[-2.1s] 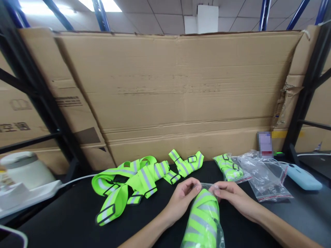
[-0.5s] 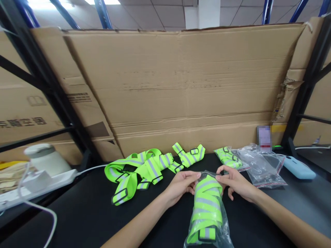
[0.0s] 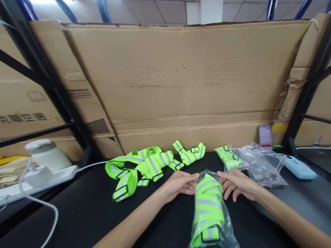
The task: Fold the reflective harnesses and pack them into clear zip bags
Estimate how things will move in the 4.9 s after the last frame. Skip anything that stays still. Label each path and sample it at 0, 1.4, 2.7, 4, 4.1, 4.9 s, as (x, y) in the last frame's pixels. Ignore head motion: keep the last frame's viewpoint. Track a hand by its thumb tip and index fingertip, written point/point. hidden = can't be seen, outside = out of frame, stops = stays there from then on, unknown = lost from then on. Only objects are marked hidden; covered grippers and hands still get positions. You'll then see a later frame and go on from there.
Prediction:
clear zip bag with green harness: (210, 209) (213, 212) (216, 217) (218, 213) (218, 214) (216, 185)
left hand: (201, 173)/(199, 183) (202, 174)/(196, 184) (206, 180)/(196, 192) (208, 177)/(201, 186) (208, 176)/(201, 186) (205, 189)/(207, 187)
right hand: (215, 172)/(218, 185) (216, 174)/(221, 180) (215, 177)/(224, 185) (215, 173)/(218, 183) (215, 173)/(218, 183) (213, 192)/(211, 171)

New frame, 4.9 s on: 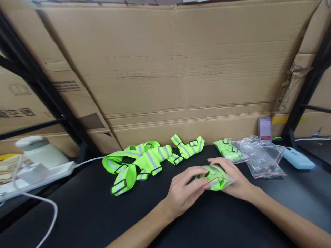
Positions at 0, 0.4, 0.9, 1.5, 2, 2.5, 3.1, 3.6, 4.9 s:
clear zip bag with green harness: (215, 178) (212, 171) (209, 168) (206, 165) stops
right hand: (212, 185)/(210, 165) (212, 181)/(208, 166) (212, 180)/(207, 168) (216, 176)/(211, 177) (215, 177)/(209, 176) (216, 177)/(209, 177) (215, 178)/(209, 177) (215, 177)/(210, 177) (215, 175)/(212, 175)

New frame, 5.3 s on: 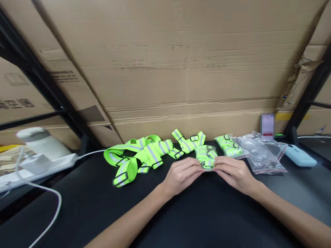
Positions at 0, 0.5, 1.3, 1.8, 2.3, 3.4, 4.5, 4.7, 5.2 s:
clear zip bag with green harness: (206, 158) (206, 157) (207, 157) (207, 159) (207, 159) (210, 162) (209, 156) (208, 156) (207, 146)
left hand: (203, 171)/(204, 170) (202, 171)/(202, 170) (201, 169)/(204, 169) (203, 171)/(205, 173) (204, 175)/(193, 177) (205, 180)/(197, 181) (190, 150)/(185, 138) (189, 151)/(184, 141) (181, 153)/(189, 145)
right hand: (218, 169)/(214, 170) (220, 168)/(216, 169) (222, 166)/(219, 169) (221, 169)/(215, 171) (220, 168)/(218, 170) (217, 177)/(213, 173) (211, 177)/(208, 168) (209, 174)/(204, 170) (211, 169)/(205, 159)

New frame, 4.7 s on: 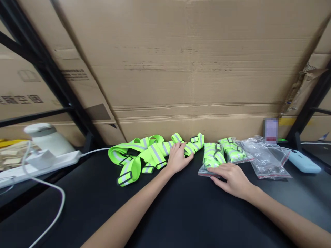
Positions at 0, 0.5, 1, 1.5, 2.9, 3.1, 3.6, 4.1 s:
clear zip bag with green harness: (214, 158) (213, 149) stops
neon green reflective harness: (191, 145) (194, 144) (211, 169) (213, 182) (197, 173) (194, 175) (204, 172) (207, 170)
left hand: (192, 153)/(188, 143) (185, 154)/(194, 147) (204, 180)/(208, 160) (197, 175)/(210, 159) (173, 144)/(170, 142) (167, 135)/(163, 136) (174, 157)/(186, 138) (218, 202)/(214, 182)
right hand: (213, 177)/(208, 172) (215, 172)/(209, 161) (219, 174)/(219, 161) (218, 222)/(212, 184) (212, 210)/(213, 191) (215, 210)/(211, 192) (214, 198)/(211, 181) (215, 199)/(216, 183)

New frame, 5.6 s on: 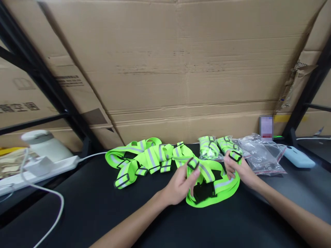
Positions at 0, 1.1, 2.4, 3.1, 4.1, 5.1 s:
neon green reflective harness: (207, 176) (204, 180) (203, 187) (201, 188) (200, 185) (200, 188)
left hand: (200, 168)/(198, 182) (205, 195)/(214, 192) (209, 203)/(205, 197) (195, 208)/(202, 207) (197, 203)/(187, 191) (202, 179)/(202, 173)
right hand: (225, 158)/(231, 165) (223, 174)/(209, 162) (209, 206)/(211, 197) (211, 218)/(211, 202) (218, 222)/(203, 189) (212, 203)/(208, 193)

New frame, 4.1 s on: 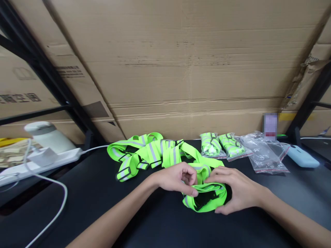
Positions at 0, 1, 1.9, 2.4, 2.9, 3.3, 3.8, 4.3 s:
neon green reflective harness: (202, 181) (201, 184) (199, 188) (198, 196) (198, 196) (198, 192) stops
left hand: (198, 198)/(188, 187) (203, 175)/(203, 169) (204, 171)/(198, 169) (193, 165)/(192, 157) (195, 158)/(194, 152) (193, 167)/(202, 160) (185, 154)/(194, 153) (181, 153)/(192, 151)
right hand: (219, 218)/(204, 185) (214, 200)/(209, 189) (217, 212)/(207, 203) (220, 222)/(204, 213) (221, 222)/(206, 215) (216, 218)/(206, 211) (214, 215)/(210, 209) (217, 222)/(212, 214)

